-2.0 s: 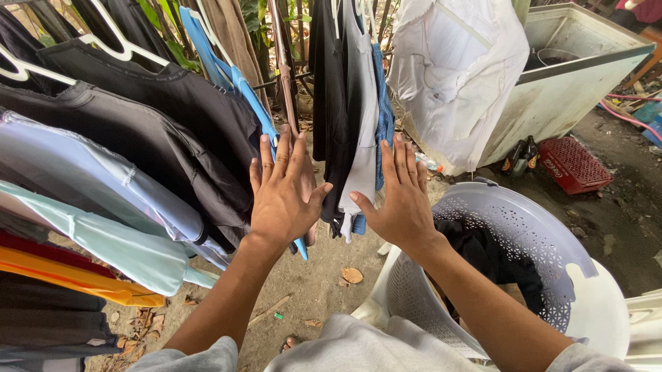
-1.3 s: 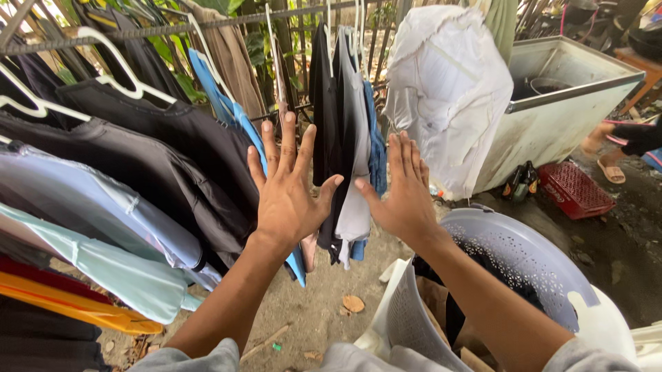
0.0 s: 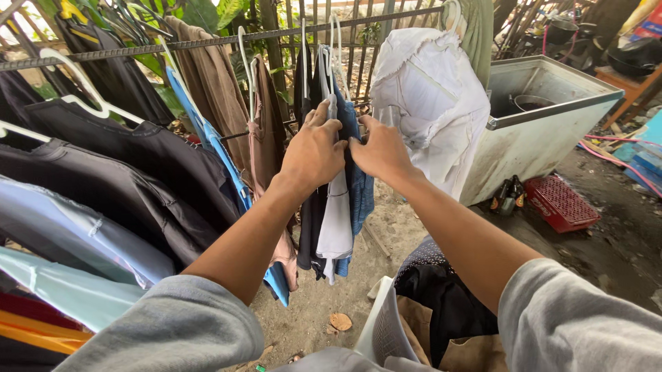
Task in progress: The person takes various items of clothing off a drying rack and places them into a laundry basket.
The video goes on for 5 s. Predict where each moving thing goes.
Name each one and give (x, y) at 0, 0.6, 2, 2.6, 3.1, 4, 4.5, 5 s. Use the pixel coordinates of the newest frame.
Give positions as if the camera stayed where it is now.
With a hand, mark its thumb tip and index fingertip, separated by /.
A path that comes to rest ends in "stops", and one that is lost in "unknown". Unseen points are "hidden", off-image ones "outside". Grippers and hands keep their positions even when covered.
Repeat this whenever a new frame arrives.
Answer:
blue striped shirt on hanger: (359, 181) (367, 168) (614, 298) outside outside (485, 367) (453, 367) (453, 367)
left hand: (341, 145)/(337, 127) (343, 139)/(343, 102) (521, 273)/(536, 277) (537, 334)/(544, 333) (518, 322)/(529, 275) (469, 270)/(462, 248) (455, 258)/(452, 242) (343, 177)/(337, 160)
right hand: (352, 140)/(363, 119) (381, 111)/(387, 115) outside outside outside outside (528, 325)/(553, 323) (337, 150)/(338, 149)

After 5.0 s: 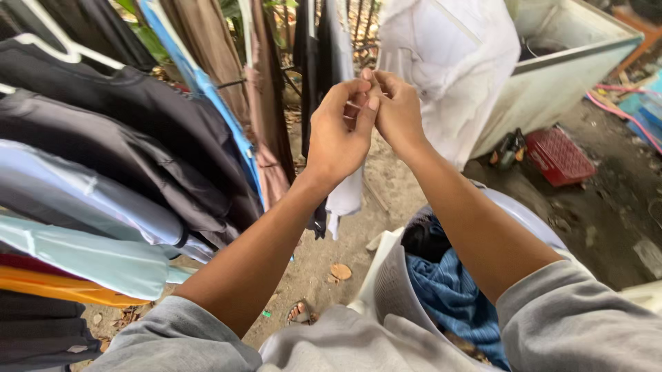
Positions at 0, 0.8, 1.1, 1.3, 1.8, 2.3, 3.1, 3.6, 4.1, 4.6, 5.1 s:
light gray T-shirt on hanger: (346, 186) (356, 89) (386, 90) (413, 81) (542, 188) (606, 220) (610, 311) (542, 318) (485, 329) (489, 328) (453, 311)
left hand: (375, 100)/(367, 82) (369, 154)/(326, 84) (384, 162)/(338, 103) (394, 162)/(345, 107) (448, 195)/(455, 186) (475, 229)/(475, 219) (493, 281)/(489, 265) (484, 316)/(484, 274) (408, 305)/(410, 297) (467, 334)/(464, 298) (459, 251)/(448, 242)
right hand: (365, 74)/(362, 75) (375, 35)/(380, 37) (423, 39)/(425, 43) (464, 57)/(461, 49) outside outside outside outside outside (555, 365)/(571, 351) (498, 254)/(518, 243)

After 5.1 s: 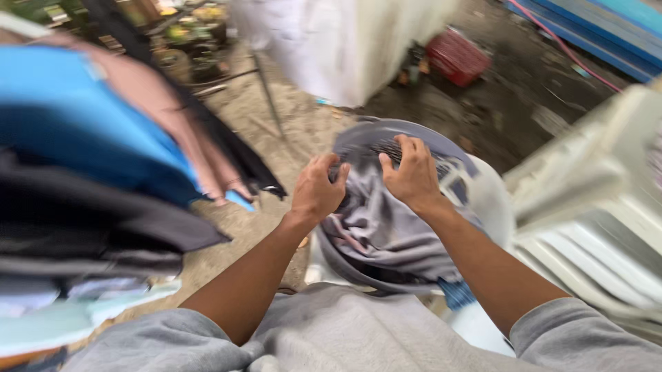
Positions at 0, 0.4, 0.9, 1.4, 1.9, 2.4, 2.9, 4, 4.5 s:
black T-shirt on hanger: (212, 129) (212, 129) (74, 31) (176, 91) (162, 68) (211, 103) (314, 89) (461, 137) (435, 140)
left hand: (347, 169)/(337, 165) (179, 146)/(168, 130) (195, 129)/(126, 91) (183, 74)/(134, 43) (170, 41)/(138, 25) (178, 47)/(151, 37) (270, 131)/(239, 97) (336, 223)/(357, 149) (337, 184)/(343, 170)
right hand: (383, 156)/(396, 137) (144, 84)/(159, 75) (138, 52)/(163, 55) outside/(151, 3) outside (186, 21)/(198, 20) (379, 63)/(384, 71) outside/(637, 130) (571, 150)/(560, 164)

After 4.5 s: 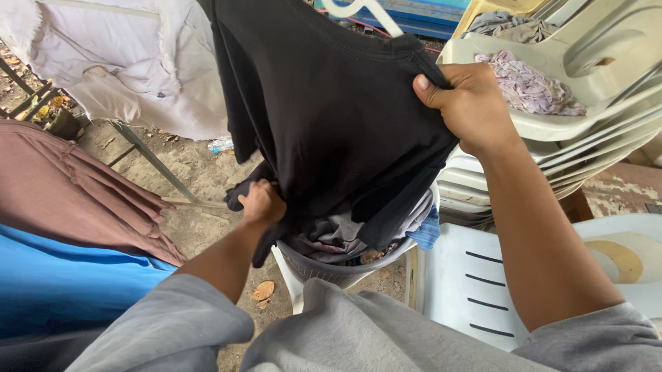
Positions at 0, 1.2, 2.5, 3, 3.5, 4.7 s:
black T-shirt on hanger: (336, 124) (369, 179) (308, 234) stops
dusty pink shirt on hanger: (78, 196) (78, 196) (78, 196) (78, 196) (79, 239) (148, 189)
left hand: (276, 199)/(275, 185) (339, 202)/(306, 180) (183, 231)/(137, 231) outside outside (90, 200)/(69, 211)
right hand: (416, 79)/(416, 92) (431, 169)/(434, 178) (188, 216)/(189, 197) outside outside (100, 132)/(109, 121)

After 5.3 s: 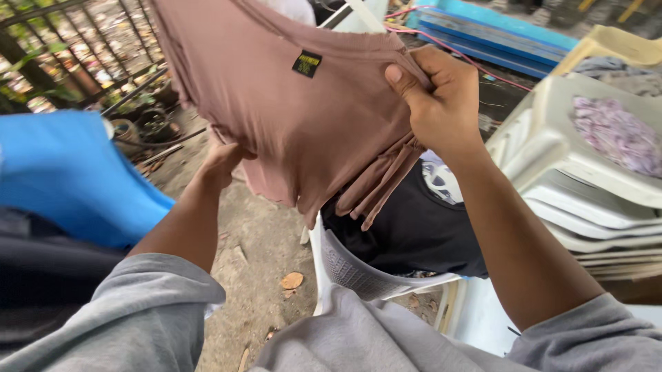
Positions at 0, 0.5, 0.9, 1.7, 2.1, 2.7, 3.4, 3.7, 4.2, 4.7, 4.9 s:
dusty pink shirt on hanger: (305, 114) (384, 140) (389, 127) (408, 200) (388, 225) (394, 239) (360, 225) stops
bright blue tank top on hanger: (72, 176) (72, 176) (72, 176) (72, 176) (72, 176) (72, 176) (72, 176) (72, 176) (25, 221) (21, 205) (31, 191)
left hand: (255, 154)/(231, 130) (328, 243)/(327, 200) (303, 182)/(301, 184) (379, 236)/(348, 189) (370, 258)/(359, 245) (362, 266)/(356, 262) (286, 228)/(247, 211) (166, 254)/(92, 269) (104, 237)/(36, 245) (111, 231)/(41, 229) (114, 231)/(33, 228)
right hand: (389, 69)/(394, 68) (486, 88)/(487, 96) (512, 90)/(512, 106) (493, 195)/(495, 200) (468, 237)/(468, 246) (471, 253)/(482, 256) (293, 216)/(299, 174) (165, 237)/(157, 181) (26, 209)/(10, 156) outside/(23, 193) (5, 163)/(47, 163)

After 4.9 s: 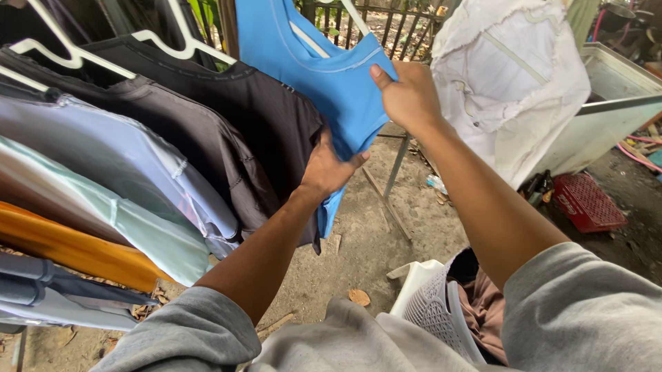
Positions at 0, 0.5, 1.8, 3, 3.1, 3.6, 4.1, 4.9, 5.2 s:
bright blue tank top on hanger: (336, 93) (389, 162) (585, 290) (488, 329) (473, 310) stops
charcoal sleeveless top on hanger: (264, 129) (264, 129) (264, 129) (264, 129) (264, 129) (264, 129) (256, 148) (298, 148) (326, 167)
left hand: (367, 155)/(320, 117) (360, 169)/(325, 134) (511, 329)/(507, 312) (514, 360)/(508, 302) (515, 334)/(499, 275) (350, 244)/(299, 209) (295, 216)/(245, 174) (321, 191)/(269, 149) (327, 187)/(279, 152)
right hand: (371, 68)/(381, 82) (461, 133)/(462, 136) outside (594, 359)/(624, 354) (553, 316)/(589, 300) (357, 225)/(386, 180) (233, 141)/(254, 137) (314, 119)/(325, 114) (367, 138)/(377, 139)

